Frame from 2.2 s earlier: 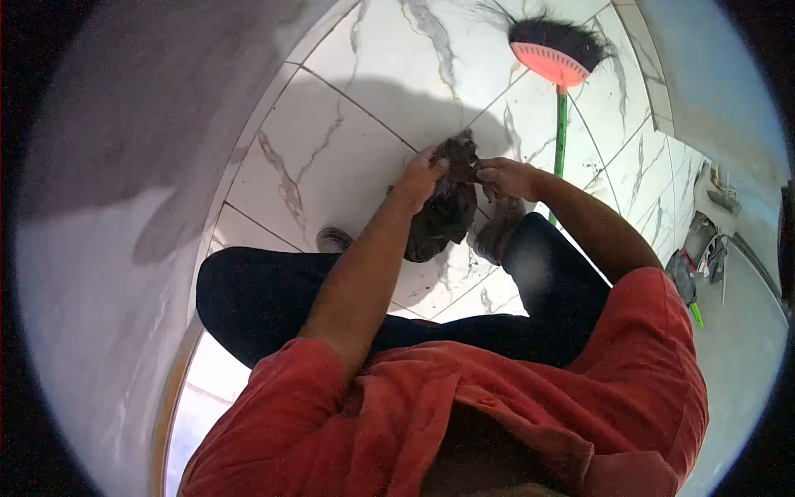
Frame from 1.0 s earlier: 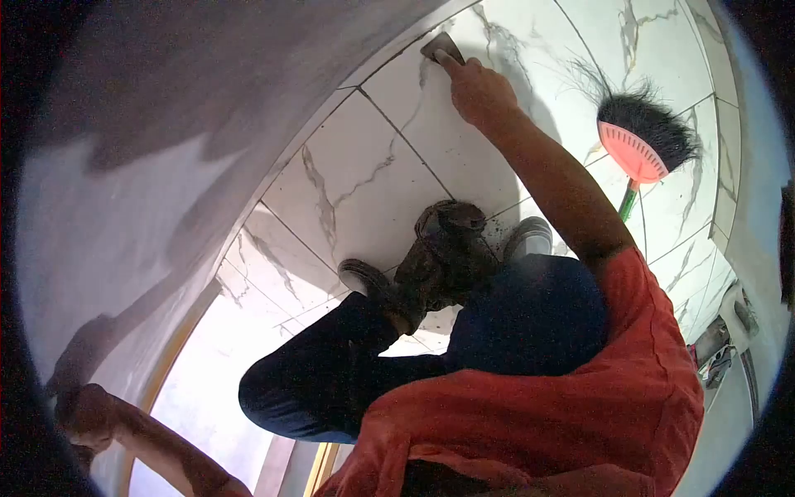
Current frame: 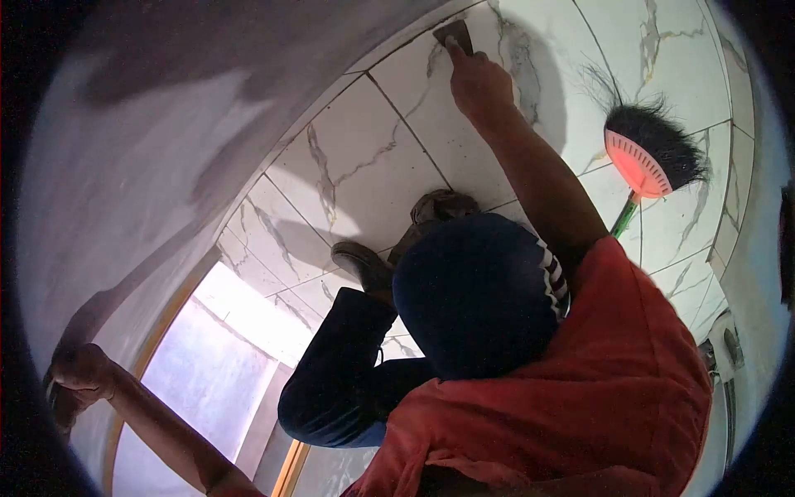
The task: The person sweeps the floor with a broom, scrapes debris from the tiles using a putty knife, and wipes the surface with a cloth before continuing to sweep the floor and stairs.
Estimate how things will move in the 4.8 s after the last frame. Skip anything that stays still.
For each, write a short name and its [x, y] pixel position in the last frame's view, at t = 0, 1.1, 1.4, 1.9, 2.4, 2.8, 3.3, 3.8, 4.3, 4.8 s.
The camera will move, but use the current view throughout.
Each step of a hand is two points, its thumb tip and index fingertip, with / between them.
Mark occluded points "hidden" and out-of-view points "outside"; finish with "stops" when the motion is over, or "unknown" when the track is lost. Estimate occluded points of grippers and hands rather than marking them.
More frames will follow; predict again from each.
putty knife: [457, 41] [465, 35] [429, 54] [430, 55] [432, 53] [577, 36] outside outside [623, 4] [634, 69]
right hand: [468, 70]/[454, 43] [469, 68]/[460, 44] [438, 83]/[431, 63] [435, 82]/[424, 58] [438, 83]/[429, 55] [579, 62]/[578, 40] [595, 11]/[591, 6] [603, 10]/[598, 3] [621, 25]/[621, 6] [458, 257]/[452, 250]

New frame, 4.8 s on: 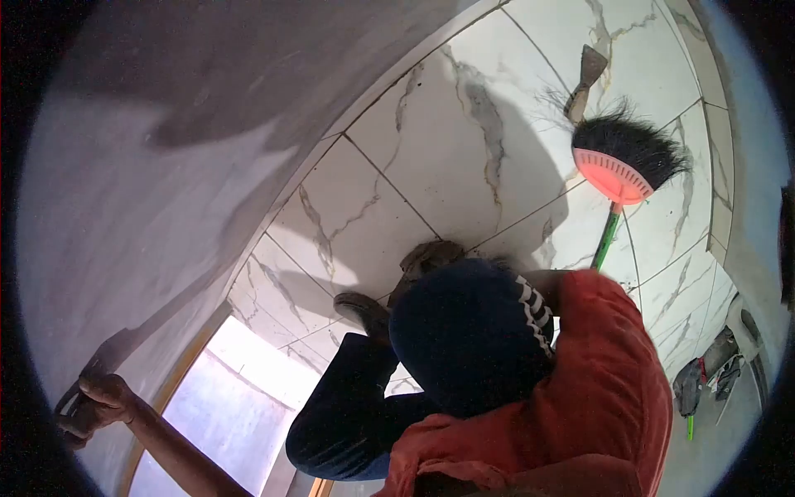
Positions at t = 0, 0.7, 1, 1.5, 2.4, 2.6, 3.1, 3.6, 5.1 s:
dark grey cloth: [429, 260] [487, 68] [372, 195] [410, 147] [344, 233] [366, 267] [463, 50] [511, 47] hidden
right hand: [448, 295]/[442, 290] [534, 9]/[555, 8] [364, 173]/[363, 142] [423, 92]/[429, 63] [337, 208]/[328, 199] [339, 258]/[319, 244] [490, 61]/[489, 44] [591, 20]/outside unknown

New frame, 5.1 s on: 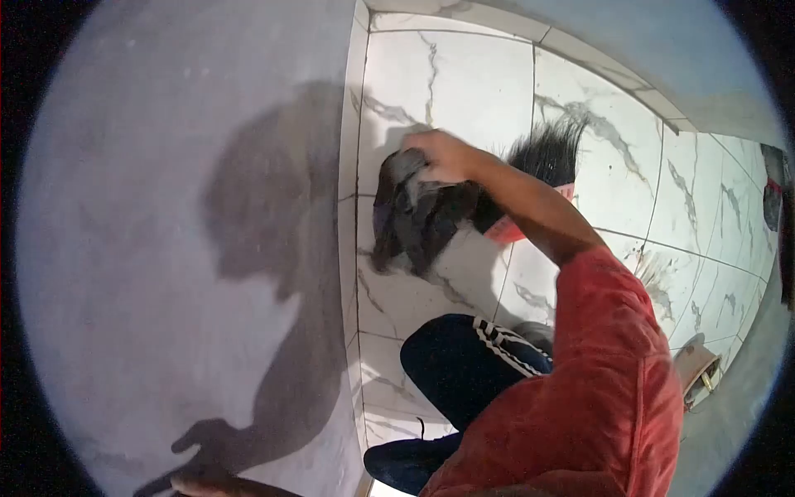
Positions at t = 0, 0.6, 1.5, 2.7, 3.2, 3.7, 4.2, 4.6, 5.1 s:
pink broom with green handle: [511, 227] [511, 227] [511, 227] [511, 227] [516, 185] [532, 162] [667, 192] [597, 360] [632, 303]
putty knife: [447, 175] [447, 175] [447, 175] [447, 175] [447, 175] [447, 175] [447, 175] [447, 175] [443, 153]
dark grey cloth: hidden [484, 125] [637, 119] [420, 398] [389, 426] [425, 428] [492, 356] [456, 304] [434, 283]

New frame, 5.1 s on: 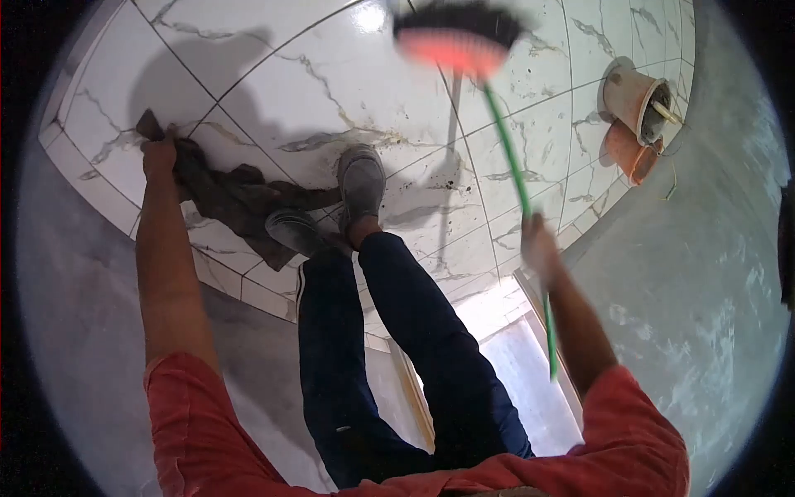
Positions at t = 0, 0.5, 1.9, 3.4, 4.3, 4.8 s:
pink broom with green handle: [460, 56] [621, 151] [592, 271] [603, 271] [563, 242] [552, 360]
putty knife: [152, 128] [152, 224] outside [517, 492] [460, 496] outside
dark grey cloth: [238, 203] [245, 215] [455, 460] [514, 439] [480, 449] [400, 484]
left hand: [171, 130]/[153, 147] [174, 221]/[170, 218] outside [513, 485]/[502, 482] [459, 488]/[454, 483] outside/[391, 496]
right hand: [527, 222]/[535, 217] [611, 200]/[600, 198] [539, 376]/[536, 370] [539, 360]/[537, 357] [534, 340]/[534, 336] [551, 392]/[550, 382]

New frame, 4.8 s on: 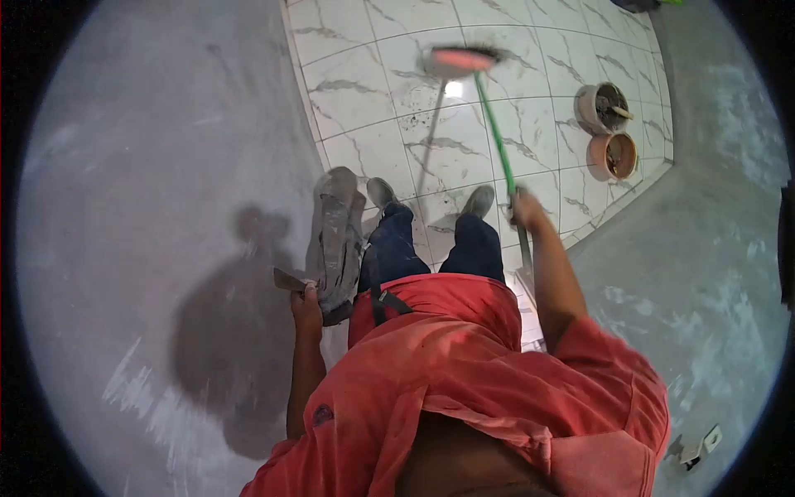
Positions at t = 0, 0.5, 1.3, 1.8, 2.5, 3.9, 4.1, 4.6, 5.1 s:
pink broom with green handle: [468, 62] [433, 102] [325, 113] [322, 144] [433, 379] [392, 125] [457, 240] [398, 281] [441, 375]
putty knife: [293, 283] [363, 337] [484, 365] [492, 371] [502, 403] [566, 361] [567, 367] [566, 377] [542, 395]
dark grey cloth: [335, 244] [397, 286] [492, 277] [486, 308] [504, 367] [566, 312] [565, 322] [554, 346] [525, 380]
left hand: [311, 286]/[311, 282] [379, 327]/[381, 325] [497, 352]/[499, 349] [502, 360]/[504, 357] [510, 396]/[510, 393] [573, 351]/[573, 350] [573, 357]/[573, 355] [569, 371]/[569, 368] [542, 392]/[542, 388]
right hand: [509, 192]/[511, 197] [507, 185]/[511, 186] [419, 166]/[419, 163] [457, 154]/[453, 141] [492, 337]/[491, 329] [487, 149]/[486, 146] [544, 253]/[541, 249] [487, 241]/[484, 233] [489, 339]/[481, 332]

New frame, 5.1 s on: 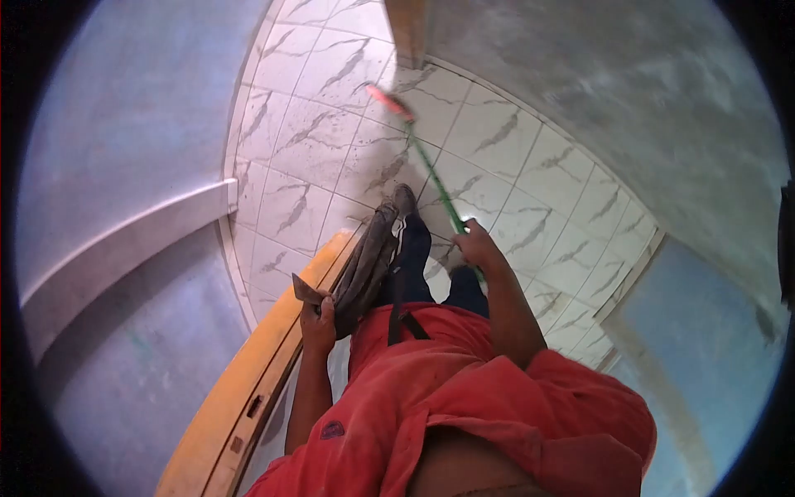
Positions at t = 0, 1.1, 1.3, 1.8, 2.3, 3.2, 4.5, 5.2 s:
pink broom with green handle: [396, 107] [367, 92] [321, 105] [270, 62] [196, 144] [179, 203] [205, 216] [240, 169]
putty knife: [309, 294] [339, 288] [313, 249] [275, 231] [273, 245] [272, 276] [290, 283] [245, 93]
dark grey cloth: [365, 271] [364, 244] [343, 217] [291, 197] [288, 217] [270, 219] [278, 252] [230, 119]
left hand: [328, 301]/[329, 298] [353, 286]/[354, 288] [325, 248]/[327, 253] [281, 226]/[289, 240] [277, 239]/[289, 249] [273, 263]/[284, 265] [286, 271]/[300, 272] [229, 91]/[239, 83]
right hand: [459, 232]/[466, 222] [473, 164]/[475, 152] [454, 175]/[458, 164] [346, 115]/[355, 114] [272, 102]/[281, 101] [230, 127]/[234, 123] [230, 235]/[232, 233] [185, 142]/[184, 138]

